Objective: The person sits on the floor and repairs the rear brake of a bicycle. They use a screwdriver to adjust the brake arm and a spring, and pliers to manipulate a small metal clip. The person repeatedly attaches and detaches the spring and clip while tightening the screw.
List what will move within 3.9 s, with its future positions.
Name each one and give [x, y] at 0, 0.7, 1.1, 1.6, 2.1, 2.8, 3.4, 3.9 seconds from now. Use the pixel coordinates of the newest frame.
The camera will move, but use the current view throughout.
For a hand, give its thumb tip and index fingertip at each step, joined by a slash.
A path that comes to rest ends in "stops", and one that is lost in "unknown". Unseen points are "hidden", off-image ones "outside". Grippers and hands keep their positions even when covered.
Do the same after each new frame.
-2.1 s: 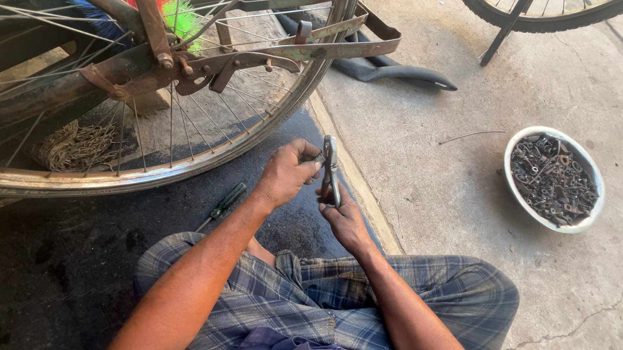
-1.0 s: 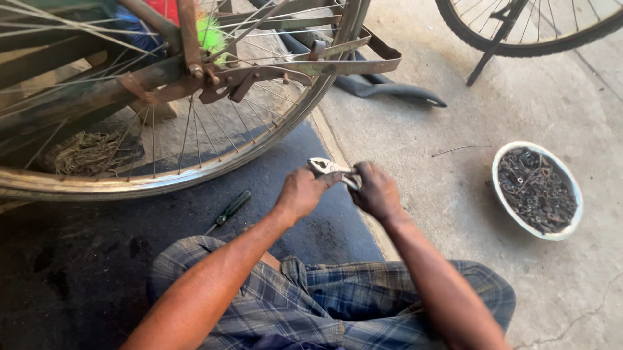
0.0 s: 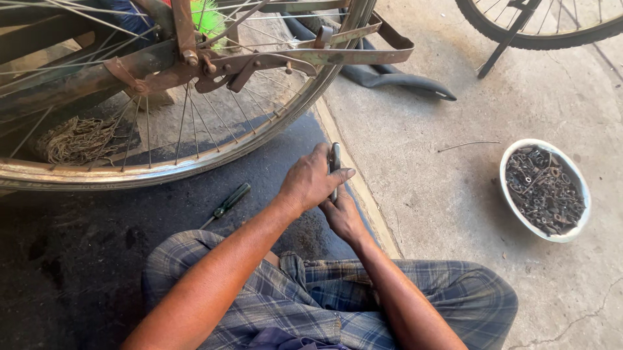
steel pliers with brown grips: [335, 181] [332, 181] [346, 180] [328, 179] [325, 181] [325, 178] [314, 219] [314, 217]
metal coil spring: hidden hidden hidden [317, 155] hidden hidden [291, 114] [286, 116]
left hand: [351, 173]/[329, 158] [341, 168]/[325, 168] [341, 180]/[332, 176] [339, 177]/[317, 152] [335, 170]/[320, 167] [317, 172]/[309, 156] [296, 124]/[297, 106] [274, 110]/[278, 92]
right hand: [319, 196]/[327, 177] [325, 188]/[329, 190] [342, 184]/[349, 173] [312, 202]/[312, 193] [314, 190]/[319, 184] [318, 193]/[322, 187] [315, 225]/[317, 212] [313, 223]/[315, 208]

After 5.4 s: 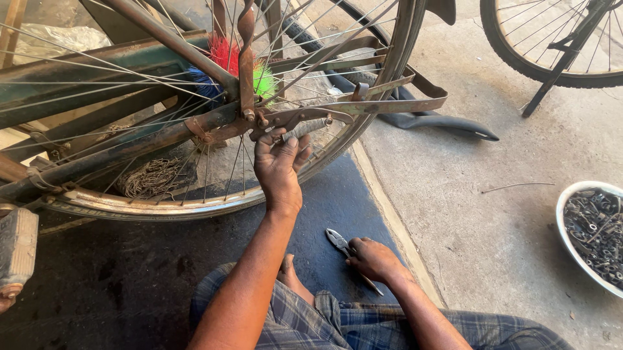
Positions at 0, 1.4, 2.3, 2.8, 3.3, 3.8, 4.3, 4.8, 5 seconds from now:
green-handled screwdriver: hidden hidden hidden hidden hidden [318, 176] [311, 170] [312, 158] [299, 158]
left hand: [294, 140]/[284, 130] [296, 141]/[291, 140] [293, 125]/[286, 122] [299, 121]/[294, 123] [300, 130]/[294, 127] [295, 131]/[289, 127] [289, 131]/[290, 125] [288, 133]/[289, 126] [286, 136]/[285, 129]
right hand: [348, 260]/[351, 247] [350, 259]/[352, 246] [344, 254]/[348, 240] [317, 247]/[310, 229] [300, 232]/[298, 223] [339, 198]/[339, 184] [335, 194]/[341, 173] [334, 181]/[335, 152] [321, 181]/[319, 161]

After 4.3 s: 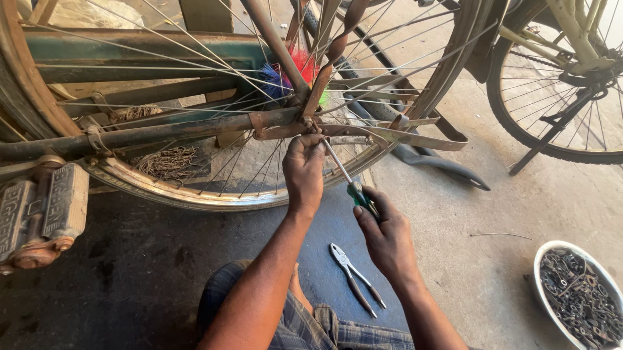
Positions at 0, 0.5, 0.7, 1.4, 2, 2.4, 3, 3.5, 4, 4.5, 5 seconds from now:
metal coil spring: [348, 140] [348, 142] [346, 135] [342, 134] [336, 137] [333, 146] [326, 145] [322, 144] [322, 142] [322, 142] hidden
green-handled screwdriver: [351, 183] [350, 172] [337, 170] [326, 175] [316, 180] [300, 181] [303, 175] [312, 172] [314, 163] [309, 158] [332, 154]
left hand: [322, 144]/[324, 139] [323, 145]/[323, 139] [321, 148]/[319, 141] [328, 162]/[319, 164] [258, 136]/[231, 119] [254, 137]/[230, 119] [254, 135]/[229, 120] [251, 135]/[227, 118] [249, 135]/[224, 120] [339, 256]/[336, 187] [311, 195]/[305, 191]
right hand: [357, 210]/[363, 192] [355, 198]/[358, 172] [344, 196]/[342, 177] [327, 195]/[323, 188] [320, 200]/[309, 197] [300, 200]/[287, 200] [301, 190]/[287, 192] [314, 187]/[299, 192] [318, 171]/[302, 176] [311, 170]/[296, 172] [347, 162]/[315, 154]

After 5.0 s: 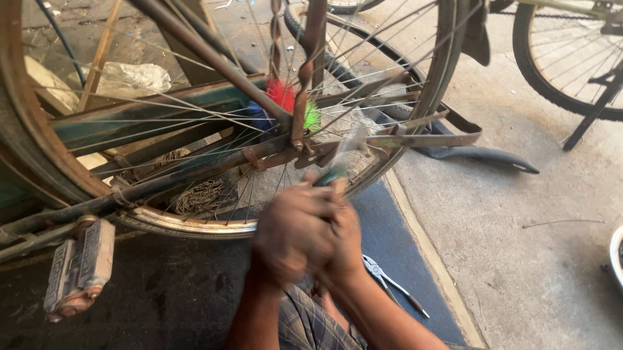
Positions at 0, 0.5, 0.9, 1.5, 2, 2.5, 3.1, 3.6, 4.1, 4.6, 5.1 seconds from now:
metal coil spring: hidden hidden hidden [589, 231] [589, 231] hidden hidden [509, 207] [404, 255] [396, 238] [405, 237]
green-handled screwdriver: [335, 170] [328, 195] [393, 265] [371, 263] [303, 275] [314, 274] [328, 272] [376, 268] [376, 305] stops
left hand: [310, 216]/[305, 212] [291, 184]/[286, 181] [306, 195]/[300, 192] [380, 262]/[383, 269] [308, 285]/[303, 283] [297, 308]/[294, 304] [330, 283]/[329, 277] [375, 280]/[376, 268] [396, 231]/[402, 229] [378, 213]/[381, 220] [388, 244]/[391, 227]
right hand: [351, 175]/[318, 172] [328, 221]/[325, 218] [388, 282]/[388, 284] [383, 306]/[381, 286] [530, 254]/[562, 242] [537, 228]/[563, 218] [552, 240]/[554, 232] [515, 222]/[506, 197] [412, 261]/[400, 243] [419, 264]/[402, 245] [433, 250]/[420, 236]

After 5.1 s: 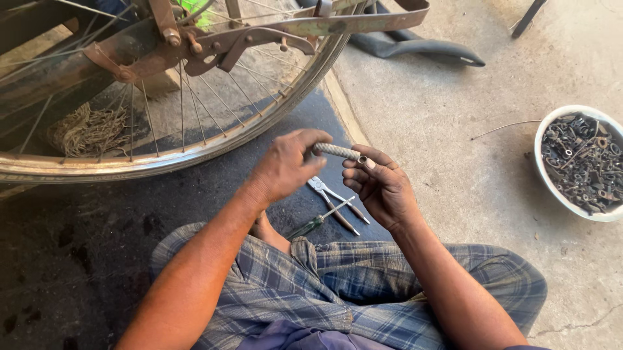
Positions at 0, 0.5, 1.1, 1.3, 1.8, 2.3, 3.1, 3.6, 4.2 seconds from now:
metal coil spring: [338, 152] [334, 146] [236, 75] [237, 73] [234, 62] [242, 52] stops
green-handled screwdriver: [318, 220] [318, 220] [318, 220] [318, 220] [318, 220] [318, 220] [320, 222] [338, 188] [356, 188]
left hand: [322, 161]/[325, 142] [320, 141]/[320, 125] [238, 71]/[246, 66] [237, 64]/[245, 58] [250, 70]/[254, 83] [255, 45]/[267, 59] [248, 49]/[268, 57] [246, 52]/[266, 56] [250, 51]/[269, 50]
right hand: [370, 161]/[357, 148] [352, 157]/[345, 147] [266, 90]/[267, 83] [267, 89]/[268, 83] [262, 73]/[263, 73] [287, 82]/[292, 69] [344, 209]/[345, 197] [360, 184]/[364, 185] [349, 170]/[340, 166]

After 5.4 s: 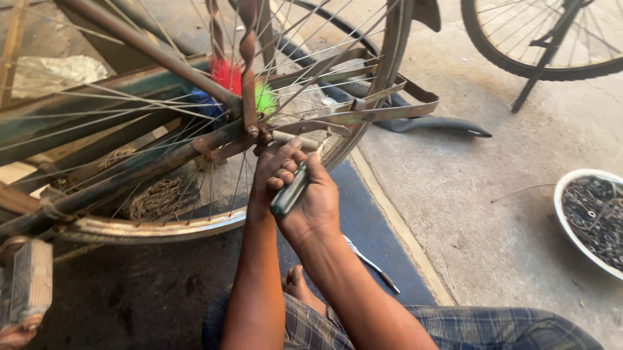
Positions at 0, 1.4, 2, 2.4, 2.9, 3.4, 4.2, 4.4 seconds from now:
metal coil spring: [295, 140] [296, 141] [296, 140] [297, 143] [296, 141] [303, 143] [310, 142] [311, 137]
green-handled screwdriver: [300, 179] [311, 164] [299, 166] [302, 168] [302, 165] [316, 162] [335, 170] [341, 166]
left hand: [292, 146]/[299, 156] [296, 165]/[311, 169] [295, 156]/[299, 168] [296, 160]/[305, 166] [298, 158]/[302, 165] [304, 165]/[319, 163] [327, 175]/[343, 171] [334, 175]/[351, 165]
right hand: [317, 151]/[296, 153] [295, 165]/[302, 163] [290, 155]/[294, 155] [291, 160]/[295, 159] [289, 156]/[294, 157] [300, 161]/[311, 164] [324, 173]/[333, 170] [331, 174]/[338, 165]

